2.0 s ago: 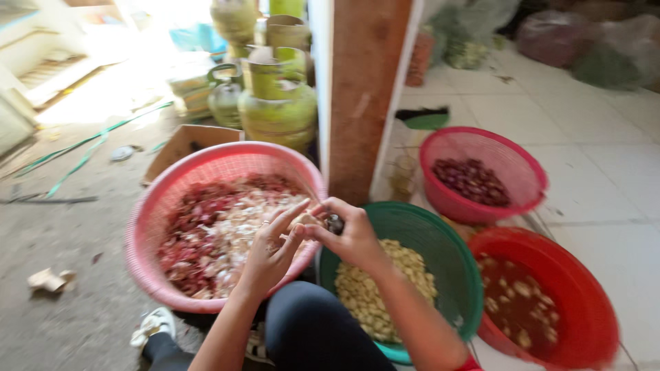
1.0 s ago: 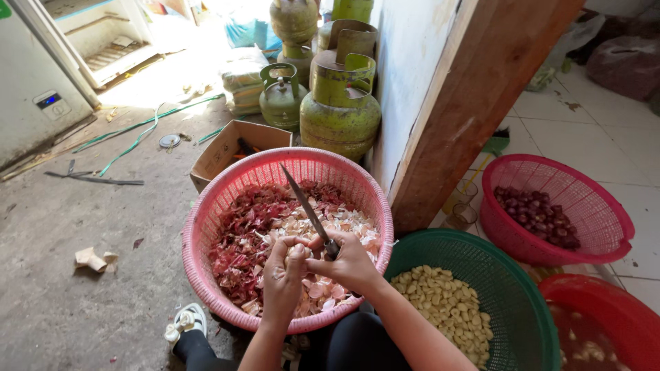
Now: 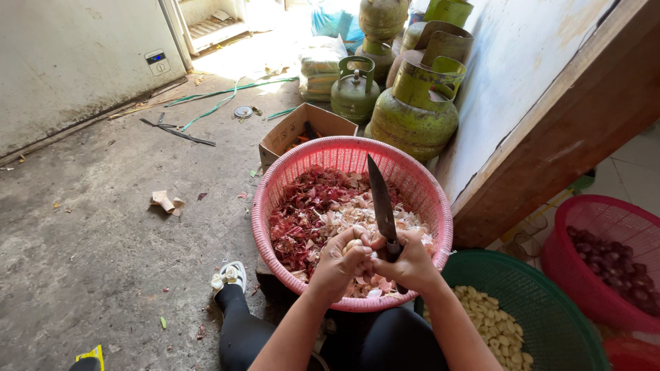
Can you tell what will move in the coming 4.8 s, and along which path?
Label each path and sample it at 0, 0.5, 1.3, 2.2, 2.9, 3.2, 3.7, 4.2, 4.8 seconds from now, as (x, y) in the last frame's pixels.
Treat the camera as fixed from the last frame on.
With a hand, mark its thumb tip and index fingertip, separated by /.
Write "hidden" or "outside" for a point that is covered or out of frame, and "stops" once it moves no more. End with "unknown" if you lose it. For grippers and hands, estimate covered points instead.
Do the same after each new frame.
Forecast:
kitchen knife: (385, 214) (405, 206) (364, 217) (348, 227) (361, 228) (388, 206) (354, 222) (365, 218) (373, 224)
handful of garlic cloves: (353, 247) (346, 238) (343, 238) hidden (340, 243) (345, 243) (337, 236) stops
garlic clove: hidden (365, 234) (358, 226) hidden (362, 238) (364, 236) (357, 231) (357, 223) (359, 224)
left hand: (367, 249)/(366, 245) (355, 237)/(357, 224) (351, 231)/(355, 226) (351, 233)/(354, 234) (361, 238)/(362, 237) (364, 244)/(369, 225) (356, 232)/(358, 216) (353, 231)/(352, 214) (357, 230)/(357, 224)
right hand: (372, 263)/(373, 250) (378, 238)/(376, 227) (383, 238)/(371, 214) (367, 248)/(365, 230) (381, 243)/(373, 242) (396, 222)/(387, 221) (371, 244)/(369, 213) (378, 236)/(365, 224) (386, 235)/(373, 237)

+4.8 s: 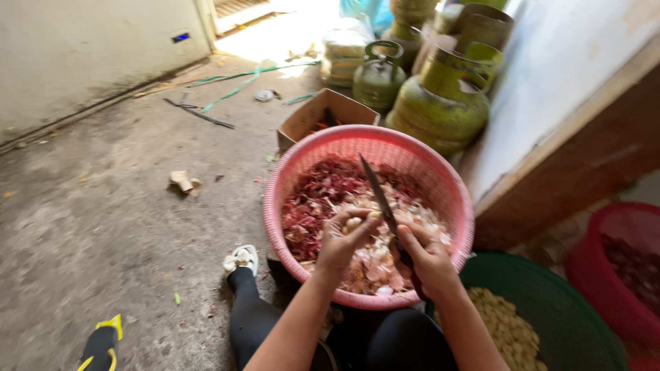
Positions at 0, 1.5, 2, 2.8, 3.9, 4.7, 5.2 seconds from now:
kitchen knife: (389, 216) (392, 205) (423, 216) (393, 231) (362, 232) stops
garlic clove: (374, 215) hidden (422, 239) hidden hidden hidden hidden
left hand: (371, 222)/(372, 215) (362, 223)/(359, 221) (373, 225)/(380, 227) (361, 237)/(379, 224) (359, 222)/(360, 221) (365, 228)/(368, 230) (361, 230)/(367, 231)
right hand: (402, 229)/(388, 230) (406, 237)/(402, 213) (422, 251)/(428, 237) (377, 243)/(378, 241) (379, 251)/(374, 216) (378, 247)/(379, 223) (379, 249)/(377, 222)

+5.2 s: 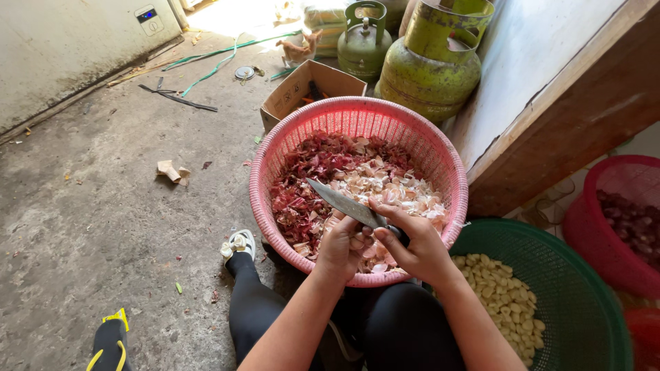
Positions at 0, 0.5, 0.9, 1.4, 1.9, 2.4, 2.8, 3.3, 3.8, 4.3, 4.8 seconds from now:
kitchen knife: (356, 211) (365, 202) (383, 207) (418, 187) (379, 207) (388, 204) (388, 200) (407, 194) (410, 196) (442, 236) (399, 212)
handful of garlic cloves: hidden hidden hidden (362, 220) (354, 215) (353, 214) (353, 214) (346, 213) (371, 226) (374, 228) (377, 230)
garlic clove: hidden hidden hidden (385, 217) (382, 213) (379, 207) (378, 209) (370, 203) (398, 223) hidden hidden
left hand: (359, 212)/(365, 212) (366, 213)/(365, 215) (367, 208)/(372, 209) (384, 223)/(383, 214) (377, 216)/(373, 206) (374, 212)/(373, 203) (377, 214)/(374, 205) (367, 204)/(370, 197) (393, 223)/(390, 221) (379, 213)/(394, 219) (389, 220)/(400, 224)
right hand: (377, 231)/(374, 204) (385, 224)/(379, 211) (401, 224)/(391, 222) (425, 203)/(415, 195) (393, 228)/(382, 202) (402, 220)/(386, 204) (405, 220)/(388, 205) (414, 210)/(404, 196) (398, 229)/(400, 226) (419, 241)/(424, 230) (401, 236)/(405, 235)

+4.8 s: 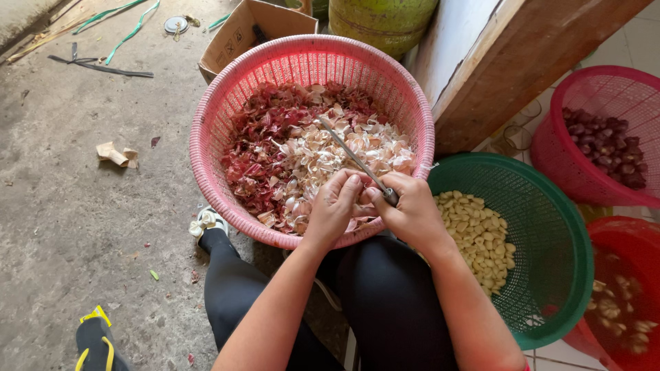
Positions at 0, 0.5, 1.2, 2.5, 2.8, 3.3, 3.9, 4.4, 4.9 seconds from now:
kitchen knife: (364, 168) (390, 167) (348, 175) (368, 179) (367, 173) (375, 159) (365, 181) (349, 171) (363, 172)
left hand: (355, 177)/(368, 180) (369, 188)/(368, 181) (353, 181)/(355, 164) (353, 182)/(357, 179) (353, 181)/(359, 181) (364, 188)/(367, 183) (358, 182)/(359, 162) (357, 179)/(354, 165) (359, 179)/(356, 168)
right hand: (369, 194)/(373, 192) (375, 184)/(377, 180) (372, 200)/(363, 164) (381, 191)/(371, 183) (388, 191)/(377, 192) (394, 180)/(384, 177) (377, 193)/(368, 161) (367, 195)/(360, 172) (378, 188)/(361, 173)

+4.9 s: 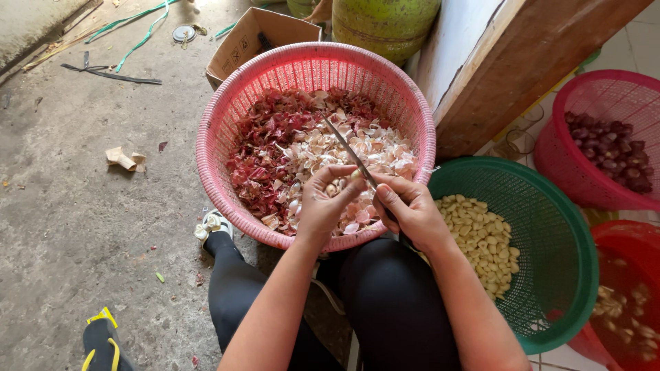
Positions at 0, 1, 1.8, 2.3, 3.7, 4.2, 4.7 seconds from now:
kitchen knife: (365, 173) (392, 169) (454, 148) (363, 172) (397, 162) (350, 176) (346, 183)
handful of garlic cloves: (334, 189) hidden hidden (351, 194) (343, 197) (334, 189) (328, 194)
garlic clove: (357, 175) (352, 175) (438, 175) hidden hidden hidden hidden
left hand: (361, 180)/(358, 169) (342, 166)/(349, 170) (353, 173)/(362, 174) (351, 181)/(362, 165) (365, 187)/(369, 182) (353, 182)/(357, 168) (352, 187)/(354, 184)
right hand: (379, 189)/(363, 175) (382, 187)/(380, 175) (431, 183)/(437, 169) (360, 209)/(365, 191) (372, 193)/(372, 181) (369, 201)/(366, 163) (365, 205)/(363, 179)

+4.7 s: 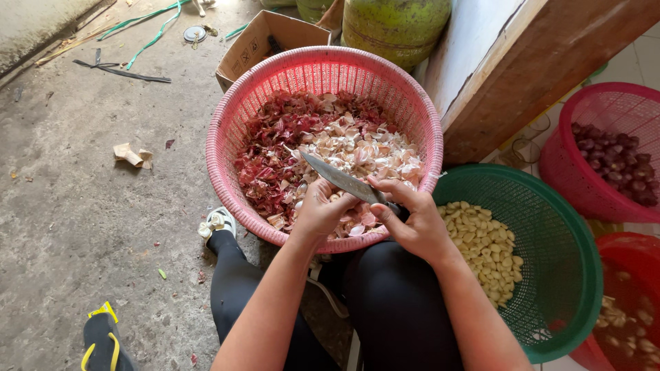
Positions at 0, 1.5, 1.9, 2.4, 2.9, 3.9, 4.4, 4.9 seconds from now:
kitchen knife: (354, 187) (380, 179) (364, 177) (378, 174) (396, 160) (363, 174) stops
left hand: (359, 191)/(362, 188) (355, 180)/(360, 176) (356, 180)/(356, 181) (356, 178)/(364, 174) (369, 191)/(376, 180) (365, 185)/(363, 175) stops
right hand: (372, 209)/(371, 183) (386, 196)/(376, 165) (377, 199)/(372, 171) (392, 190)/(374, 175) (404, 174)/(389, 169) (379, 195)/(366, 173) (375, 198)/(366, 172) (377, 193)/(370, 171)

